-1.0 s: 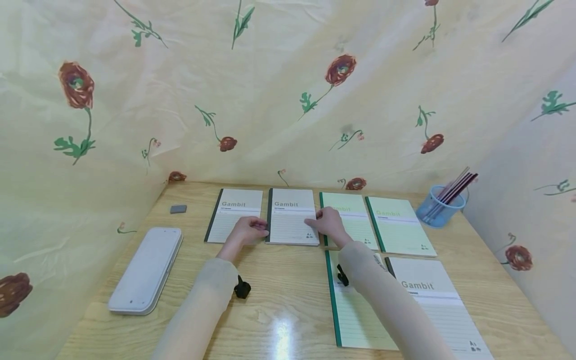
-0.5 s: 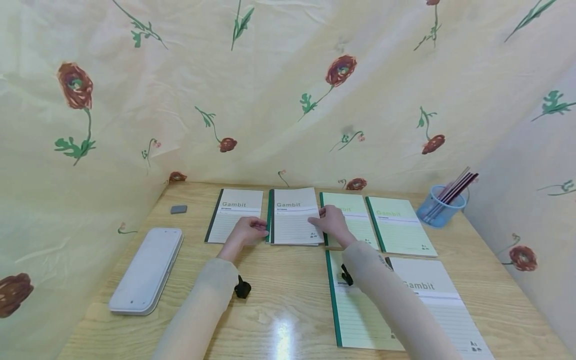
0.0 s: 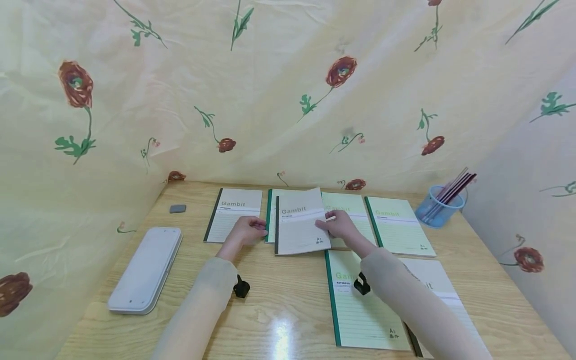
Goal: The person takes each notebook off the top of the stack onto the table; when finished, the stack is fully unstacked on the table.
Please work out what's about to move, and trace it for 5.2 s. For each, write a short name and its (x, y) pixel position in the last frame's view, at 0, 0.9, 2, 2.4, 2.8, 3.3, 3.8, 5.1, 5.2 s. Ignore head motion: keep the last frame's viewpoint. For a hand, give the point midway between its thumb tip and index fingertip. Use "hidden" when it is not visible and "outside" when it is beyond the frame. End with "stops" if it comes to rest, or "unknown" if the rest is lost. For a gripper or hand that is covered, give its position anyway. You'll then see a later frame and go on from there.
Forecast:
grey Gambit notebook: (301, 221) (301, 266) (295, 291) stops
right hand: (330, 221) (333, 270) (326, 295) (326, 298) (327, 297) (328, 287) (331, 255) (323, 230) (323, 230)

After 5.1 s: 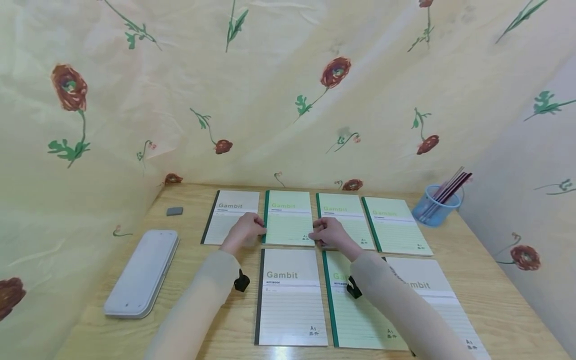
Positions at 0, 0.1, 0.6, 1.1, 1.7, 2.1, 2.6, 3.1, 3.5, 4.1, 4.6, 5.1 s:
green Gambit notebook: (288, 217) (288, 217) (288, 217) (288, 217) (289, 218) (284, 216) (260, 213) (233, 220) (219, 259) (214, 290) stops
left hand: (274, 228) (274, 225) (280, 219) (284, 221) (283, 221) (276, 218) (251, 208) (221, 216) (206, 254) (200, 288) (198, 297) (198, 297)

